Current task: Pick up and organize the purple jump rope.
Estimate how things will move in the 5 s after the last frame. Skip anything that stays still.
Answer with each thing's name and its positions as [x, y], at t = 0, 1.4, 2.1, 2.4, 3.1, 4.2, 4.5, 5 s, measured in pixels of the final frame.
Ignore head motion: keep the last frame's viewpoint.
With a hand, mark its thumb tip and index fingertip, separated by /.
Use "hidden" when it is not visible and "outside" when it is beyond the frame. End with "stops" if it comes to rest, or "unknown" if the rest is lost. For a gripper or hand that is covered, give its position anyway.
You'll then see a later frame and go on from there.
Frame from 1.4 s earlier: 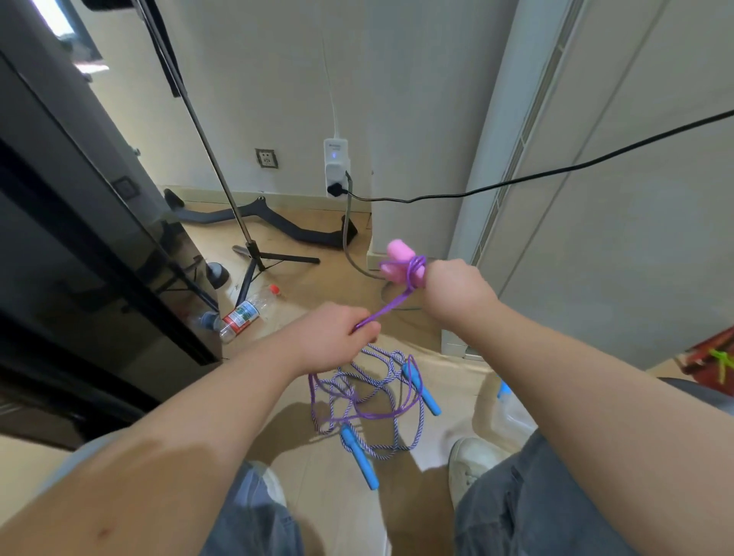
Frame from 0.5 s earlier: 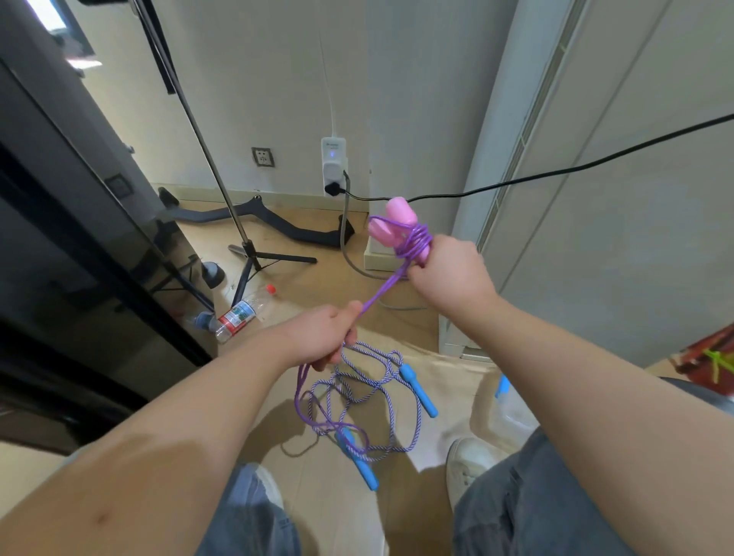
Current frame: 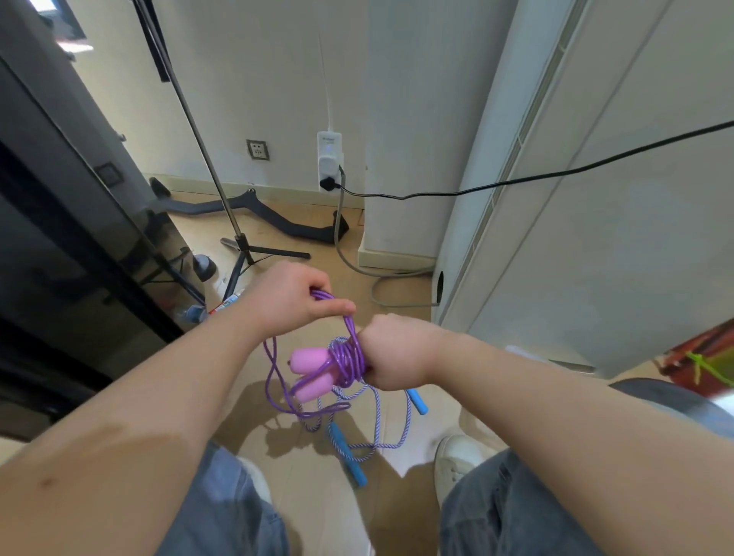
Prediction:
purple jump rope with pink handles: [345, 362] [407, 232] [339, 336] [369, 270] [361, 319] [363, 310] [369, 305] [348, 302]
left hand: [356, 304]/[316, 306] [339, 280]/[325, 320] [340, 269]/[307, 308] [338, 278]/[335, 309] [361, 291]/[357, 290] [353, 257]/[352, 283] [347, 280]/[355, 274] [328, 265]/[339, 249]
right hand: [365, 362]/[373, 360] [408, 254]/[412, 260] [341, 347]/[353, 342] [371, 284]/[380, 292] [391, 328]/[388, 325] [358, 277]/[350, 255] [377, 269]/[363, 254] [355, 265]/[344, 261]

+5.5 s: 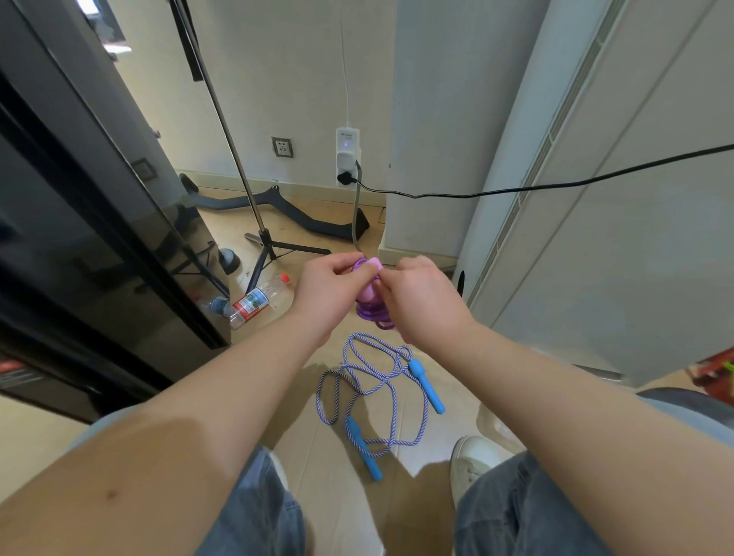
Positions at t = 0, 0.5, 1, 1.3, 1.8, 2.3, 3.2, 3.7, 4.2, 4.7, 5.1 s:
purple jump rope with pink handles: [372, 300] [378, 304] [387, 309] [382, 293] [388, 309] [393, 283] [415, 312] [398, 370] [372, 335] [373, 273] [357, 242]
left hand: [381, 263]/[380, 265] [381, 261]/[376, 253] [366, 286]/[394, 267] [355, 291]/[383, 259] [390, 292]/[392, 261] [392, 291]/[378, 271] [400, 301]/[406, 294] [364, 290]/[379, 276] [366, 279]/[377, 266] [359, 235]/[368, 235] [343, 214]/[351, 209]
right hand: [386, 298]/[393, 301] [380, 279]/[380, 289] [382, 296]/[392, 292] [389, 279]/[395, 276] [400, 266]/[394, 271] [375, 305]/[373, 260] [414, 324]/[403, 294] [361, 335]/[372, 316] [371, 297]/[377, 316] [370, 236]/[380, 255] [355, 214]/[360, 224]

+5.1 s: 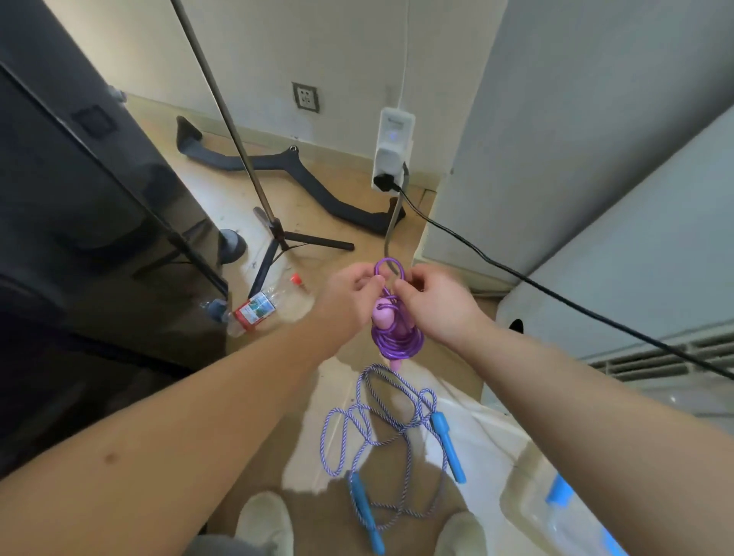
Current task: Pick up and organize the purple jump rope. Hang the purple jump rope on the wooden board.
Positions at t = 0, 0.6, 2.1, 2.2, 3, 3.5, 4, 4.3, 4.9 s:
purple jump rope with pink handles: [395, 328] outside hidden hidden outside outside outside stops

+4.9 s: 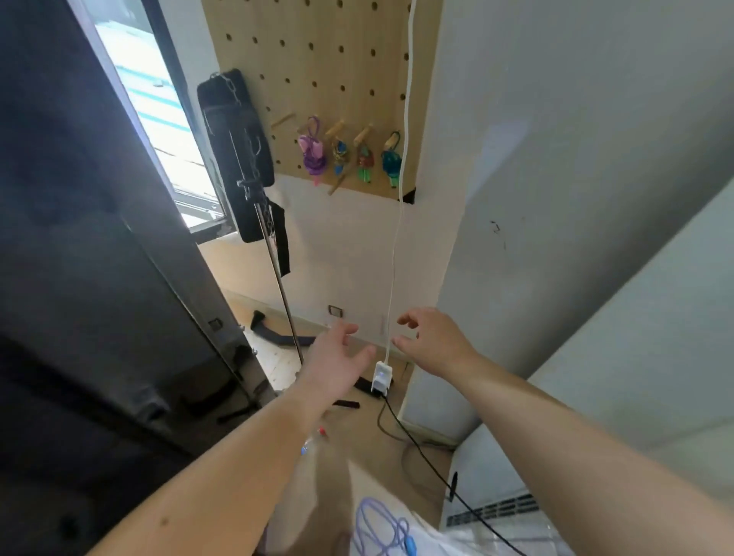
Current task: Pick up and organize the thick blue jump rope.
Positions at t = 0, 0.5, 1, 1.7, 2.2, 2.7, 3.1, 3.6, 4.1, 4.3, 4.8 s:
thick braided jump rope with blue handles: [384, 531] [384, 531] [384, 531] outside outside outside outside outside outside outside outside
left hand: [374, 343]/[356, 320] [384, 473]/[368, 460] [366, 535]/[364, 528] outside outside outside/[370, 548] outside outside outside outside [366, 549]/[373, 551]
right hand: [394, 335]/[397, 318] [389, 462]/[396, 447] [388, 539]/[394, 530] outside outside outside outside outside outside outside outside

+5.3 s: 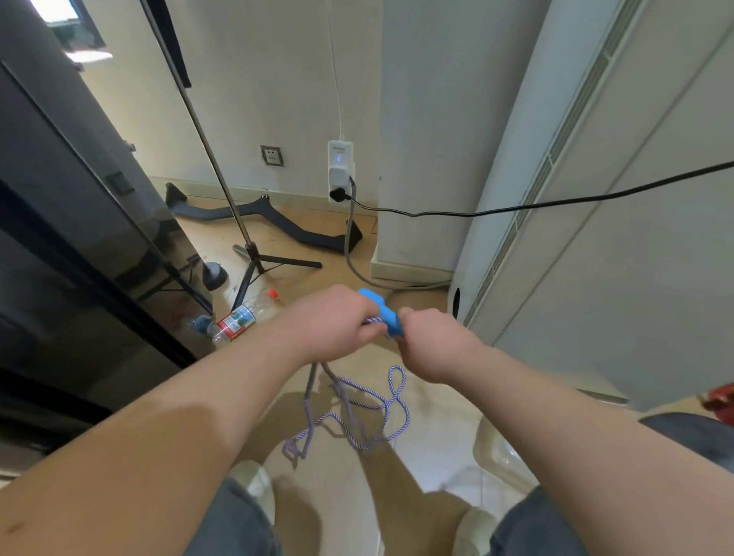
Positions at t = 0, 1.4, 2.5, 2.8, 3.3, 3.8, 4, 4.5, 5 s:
thick braided jump rope with blue handles: [384, 319] [390, 344] [387, 290] [421, 289] [370, 373] [410, 280] [427, 303] [363, 371] [423, 305]
left hand: [385, 319]/[358, 333] [395, 323]/[375, 331] [359, 300]/[361, 322] [400, 342]/[388, 355] [401, 329]/[361, 332] [377, 302]/[371, 346] [395, 329]/[375, 356] [380, 300]/[338, 334] [388, 334]/[366, 352]
right hand: [404, 335]/[405, 331] [407, 346]/[411, 338] [387, 309]/[403, 316] [423, 304]/[442, 308] [405, 369]/[394, 367] [418, 307]/[421, 300] [453, 322]/[447, 312] [395, 381]/[401, 376] [449, 327]/[442, 318]

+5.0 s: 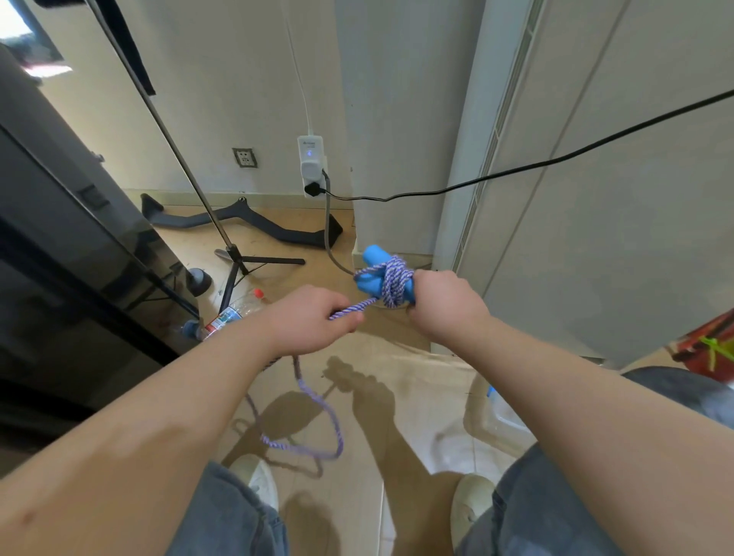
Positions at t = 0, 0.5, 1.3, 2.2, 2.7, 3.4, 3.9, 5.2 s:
thick braided jump rope with blue handles: [393, 281] [348, 352] [393, 308] [385, 276] [389, 288] [359, 305] [360, 296] [355, 321]
left hand: [362, 310]/[343, 329] [361, 300]/[320, 318] [382, 321]/[351, 332] [354, 304]/[352, 322] [364, 308]/[358, 322] [332, 263]/[330, 279] [336, 261]/[325, 280] [351, 316]/[357, 284]
right hand: [420, 300]/[414, 292] [382, 352]/[383, 346] [424, 319]/[416, 311] [405, 300]/[405, 294] [429, 306]/[421, 298] [380, 332]/[385, 332] [341, 323]/[382, 242] [351, 293]/[339, 275]

